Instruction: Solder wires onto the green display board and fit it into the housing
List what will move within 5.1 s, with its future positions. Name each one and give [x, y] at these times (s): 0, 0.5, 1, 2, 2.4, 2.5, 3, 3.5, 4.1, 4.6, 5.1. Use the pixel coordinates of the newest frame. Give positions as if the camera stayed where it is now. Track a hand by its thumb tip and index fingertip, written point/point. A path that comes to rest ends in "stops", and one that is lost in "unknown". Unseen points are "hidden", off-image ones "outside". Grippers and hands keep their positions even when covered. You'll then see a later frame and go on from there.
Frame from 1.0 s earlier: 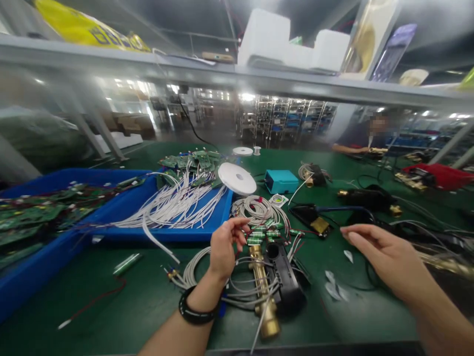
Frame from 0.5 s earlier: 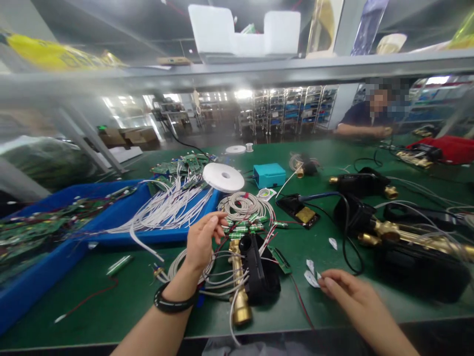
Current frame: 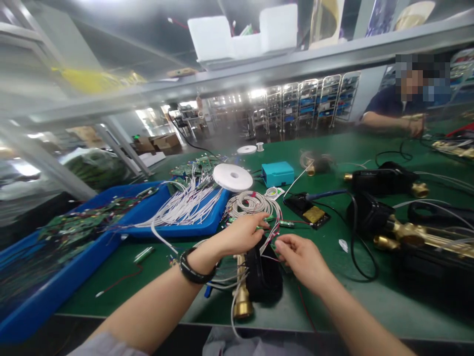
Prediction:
green display board: [282, 258] [281, 257] [271, 255] [251, 250] stops
blue soldering iron: [326, 194] [326, 194] [326, 194] [323, 196] [332, 193] [341, 191] [312, 233] [307, 241] [305, 242] stops
grey cable with red and white wire ends: [270, 237] [277, 235] [287, 256] [227, 264] [233, 274] [234, 274] [230, 288] [232, 288] stops
left hand: [261, 232]/[274, 215] [276, 239]/[285, 237] [287, 256]/[293, 263] [222, 266]/[225, 274] [220, 276]/[224, 282] [222, 276]/[225, 281] [222, 280]/[227, 287] [225, 274]/[230, 282] stops
right hand: [276, 243]/[274, 246] [282, 247]/[285, 256] [302, 260]/[299, 266] [312, 197]/[314, 196] [318, 192]/[321, 195] [327, 190]/[329, 195] [293, 232]/[292, 233] [287, 239]/[289, 238] [286, 241]/[287, 239] stops

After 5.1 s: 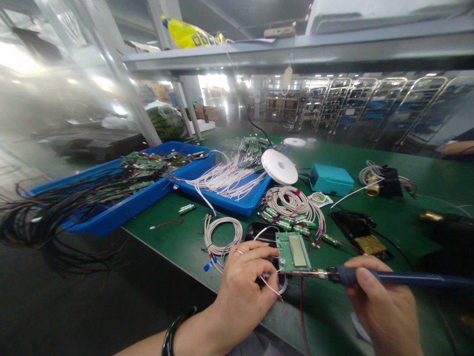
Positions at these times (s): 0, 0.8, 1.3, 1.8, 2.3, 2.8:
blue soldering iron: [362, 276] [377, 277] [375, 276] [368, 275] [361, 273] [359, 272]
grey cable with red and white wire ends: [269, 285] [269, 285] [268, 285] [271, 276] stops
right hand: [353, 268]/[351, 265] [365, 268]/[363, 267] [365, 266]/[362, 267] [357, 266]/[355, 265] [351, 265]/[349, 265] [351, 266]/[349, 265]

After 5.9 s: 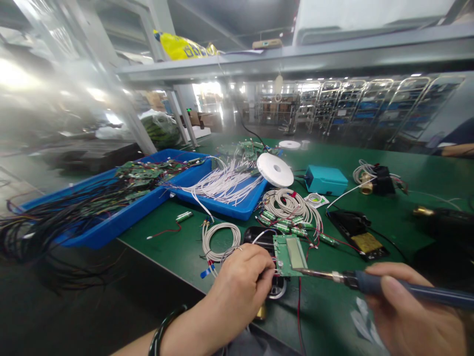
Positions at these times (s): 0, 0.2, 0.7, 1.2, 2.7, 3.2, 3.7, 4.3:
blue soldering iron: [384, 286] [366, 282] [361, 279] [358, 278] [382, 285] [384, 285] [373, 281] [361, 277]
left hand: [270, 269]/[276, 271] [269, 269]/[275, 276] [271, 268]/[277, 276] [272, 270]/[278, 277] [273, 270]/[279, 277] [271, 276]/[276, 259] [269, 274]/[275, 280] [269, 275]/[275, 282]
right hand: [377, 276]/[372, 276] [359, 272]/[357, 271] [354, 271]/[352, 271] [351, 269]/[349, 269] [373, 277]/[373, 275] [379, 278]/[374, 277] unknown

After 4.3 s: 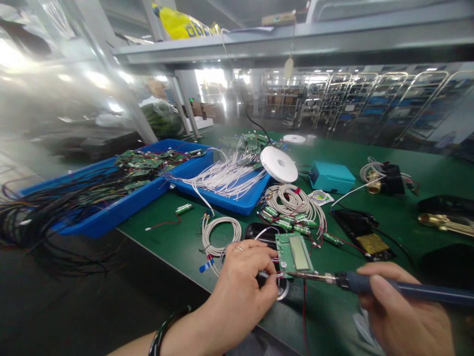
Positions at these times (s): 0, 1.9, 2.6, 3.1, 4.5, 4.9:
green display board: [294, 254] [294, 255] [294, 252] [292, 253] [287, 235] [287, 235]
blue soldering iron: [373, 285] hidden [448, 231] [402, 224] stops
grey cable with red and white wire ends: [274, 274] [276, 274] [276, 270] [274, 270] [263, 247] [263, 247]
left hand: [271, 276]/[278, 284] [270, 274]/[278, 283] [269, 271]/[275, 279] [268, 270]/[273, 276] [364, 323]/[377, 339] [372, 335]/[381, 346]

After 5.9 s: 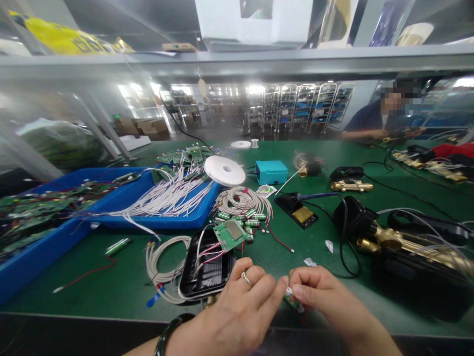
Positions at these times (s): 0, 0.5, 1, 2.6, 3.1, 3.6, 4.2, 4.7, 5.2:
green battery with red lead: [293, 300] [292, 301] [282, 293] hidden hidden [282, 269] [282, 272] [283, 279] [254, 261]
white tape backing paper: [290, 291] [286, 294] [286, 299] hidden hidden hidden [287, 274] [300, 248] hidden
left hand: [272, 305]/[291, 282] [277, 298]/[284, 298] [275, 307]/[283, 302] unknown
right hand: [293, 290]/[302, 304] [287, 290]/[297, 305] [283, 296]/[289, 302] unknown

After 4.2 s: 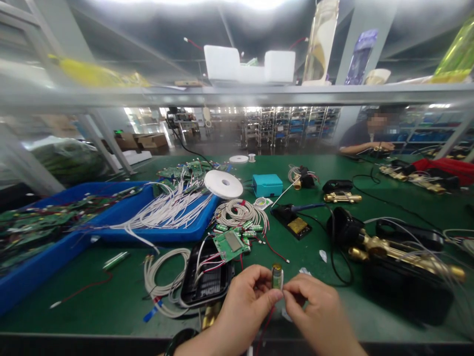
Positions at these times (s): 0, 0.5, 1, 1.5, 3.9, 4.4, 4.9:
green display board: [230, 245] [230, 245] [230, 245] [230, 245] [178, 251] [238, 250] [235, 253]
black housing with brass pipe: [207, 275] [207, 275] [207, 275] [207, 275] [219, 281] stops
green battery with red lead: [277, 279] [277, 282] [251, 266] [250, 269] hidden hidden hidden
white tape backing paper: [282, 281] [294, 257] hidden hidden hidden hidden hidden
left hand: [280, 294]/[277, 287] [284, 296]/[284, 292] [256, 278]/[246, 271] [220, 289]/[202, 244] [184, 261]/[186, 243] [190, 294]/[192, 239] [162, 290]/[169, 277]
right hand: [288, 292]/[285, 303] [301, 262]/[304, 269] [266, 283]/[265, 254] [266, 252]/[266, 252] [216, 255]/[216, 250] [239, 243]/[238, 250] [230, 297]/[233, 310]

